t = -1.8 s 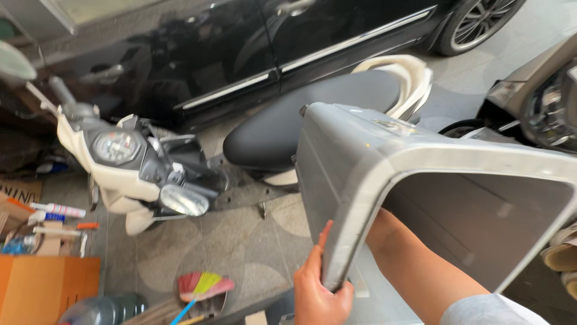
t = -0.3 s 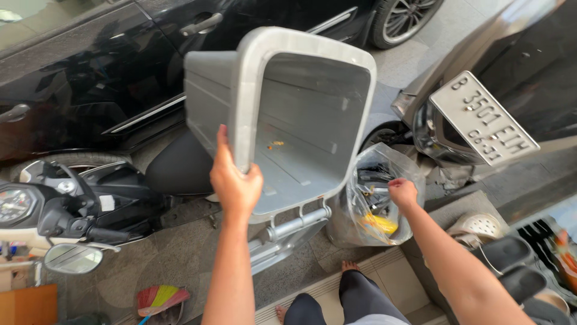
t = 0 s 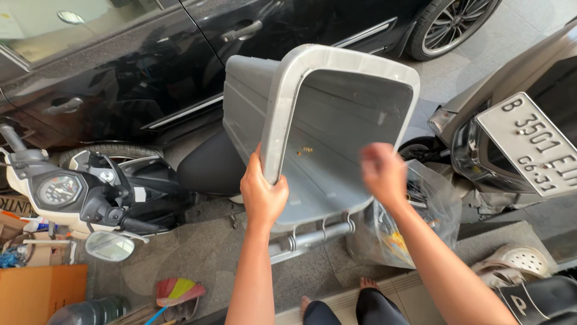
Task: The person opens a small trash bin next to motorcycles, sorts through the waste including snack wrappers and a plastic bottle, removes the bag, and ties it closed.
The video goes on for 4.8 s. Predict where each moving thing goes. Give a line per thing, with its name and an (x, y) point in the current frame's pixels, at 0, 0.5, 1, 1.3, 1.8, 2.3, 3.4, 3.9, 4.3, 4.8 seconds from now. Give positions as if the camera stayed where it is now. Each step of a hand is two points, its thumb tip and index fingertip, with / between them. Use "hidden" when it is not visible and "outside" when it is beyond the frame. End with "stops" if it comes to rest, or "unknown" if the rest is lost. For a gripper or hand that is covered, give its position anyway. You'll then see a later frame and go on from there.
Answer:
gray plastic trash bin: (317, 140) (302, 109) (270, 95) (242, 83) (262, 108) (310, 103) (271, 117) (232, 94) (258, 109) (345, 157)
small orange waste scraps: (305, 151) (305, 151) (305, 151) (286, 149) hidden hidden hidden hidden hidden hidden
left hand: (277, 176)/(263, 143) (253, 180)/(243, 155) (239, 176)/(229, 142) (242, 168)/(230, 125) (271, 164)/(255, 124) (339, 154)/(323, 132) (255, 181)/(244, 149) (248, 175)/(238, 136) (290, 153)/(267, 117) (346, 164)/(326, 139)
right hand: (370, 162)/(368, 156) (270, 136)/(268, 132) (270, 137)/(268, 131) (270, 143)/(268, 136) (293, 165)/(289, 156) (387, 188)/(379, 182) (286, 155)/(283, 152) (281, 160)/(280, 156) (322, 180)/(317, 176) (435, 200)/(432, 199)

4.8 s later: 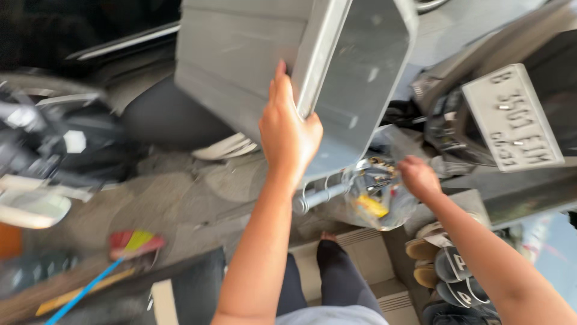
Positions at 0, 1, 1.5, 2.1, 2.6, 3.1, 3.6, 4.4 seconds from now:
gray plastic trash bin: (298, 86) (193, 247) (213, 224) (212, 215) (211, 213) (217, 198) (217, 203) (217, 203)
clear plastic bag of trash: (379, 185) (379, 185) (379, 185) (379, 185) (379, 185) (379, 185) (381, 177) (347, 190)
left hand: (310, 111)/(288, 75) (167, 297)/(158, 277) (186, 245)/(174, 239) (219, 241)/(215, 235) (258, 231)/(244, 216) (250, 220)/(242, 201) (367, 145)/(351, 139) (313, 175)/(313, 177)
right hand: (404, 170)/(401, 169) (273, 237)/(270, 218) (262, 222)/(263, 216) (248, 217)/(253, 207) (256, 219)/(260, 209) (409, 176)/(418, 170) (419, 188)/(428, 189) (401, 187)/(400, 194)

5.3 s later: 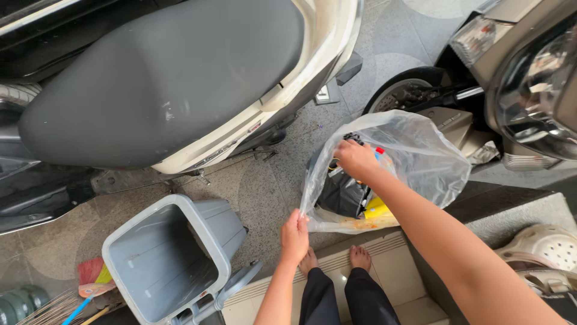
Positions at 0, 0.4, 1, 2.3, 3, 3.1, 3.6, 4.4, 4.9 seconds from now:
clear plastic bag of trash: (383, 173) (391, 169) (388, 174) (359, 188) (355, 186) (355, 188) (349, 195) (342, 192) (344, 191)
yellow rubber band: (334, 163) (345, 173) hidden hidden hidden hidden hidden hidden hidden
left hand: (302, 216)/(305, 218) (301, 212)/(305, 213) (338, 191)/(330, 188) (335, 197)/(339, 190) (363, 184)/(356, 174) (357, 178)/(354, 175) (334, 178)/(345, 184) (378, 207)/(364, 182) (363, 194)/(365, 179)
right hand: (340, 166)/(336, 158) (344, 181)/(343, 178) (462, 175)/(465, 178) (413, 192)/(410, 168) (394, 193)/(398, 182) (391, 189)/(399, 183) (371, 207)/(375, 173) (358, 184)/(356, 179) (384, 202)/(382, 200)

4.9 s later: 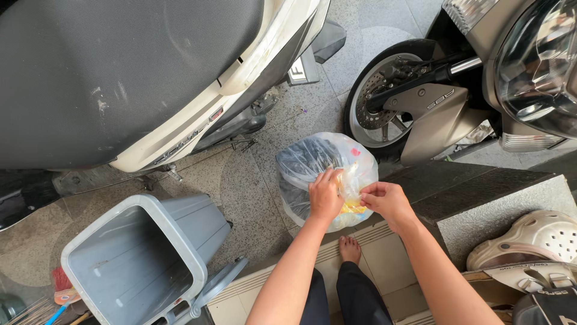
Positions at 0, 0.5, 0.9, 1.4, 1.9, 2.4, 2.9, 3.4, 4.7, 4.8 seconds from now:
yellow rubber band: hidden hidden (330, 201) (326, 187) (312, 178) (299, 169) (306, 215) (335, 195) (350, 158) (346, 162)
left hand: (339, 188)/(341, 171) (340, 188)/(340, 177) (329, 183)/(323, 169) (300, 195)/(299, 176) (315, 205)/(322, 197) (276, 192)/(274, 182) (323, 248)/(308, 250) (354, 202)/(316, 168) (332, 188)/(327, 180) (331, 184)/(323, 177)
right hand: (363, 196)/(361, 192) (363, 212)/(373, 172) (309, 223)/(319, 159) (310, 196)/(307, 178) (321, 201)/(308, 191) (324, 206)/(312, 194) (337, 213)/(330, 197) (332, 184)/(333, 178) (354, 146)/(362, 144) (350, 145)/(351, 140)

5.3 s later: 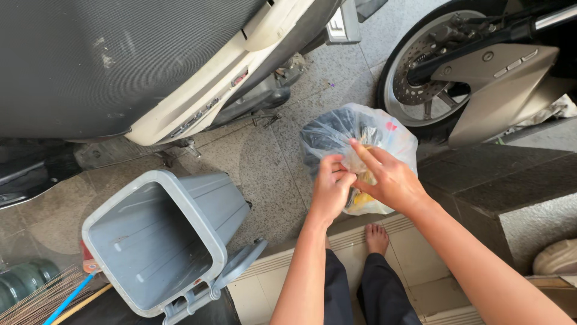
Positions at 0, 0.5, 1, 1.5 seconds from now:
clear plastic bag of trash: (359, 156) (361, 161) (356, 165) (358, 168)
yellow rubber band: (362, 172) (375, 175) (386, 179) (384, 177)
left hand: (352, 173)/(344, 155) (350, 184)/(353, 173) (382, 186)/(369, 160) (371, 196)/(375, 170)
right hand: (353, 185)/(355, 138) (361, 175)/(364, 160) (381, 164)/(377, 174) (381, 168)/(386, 182)

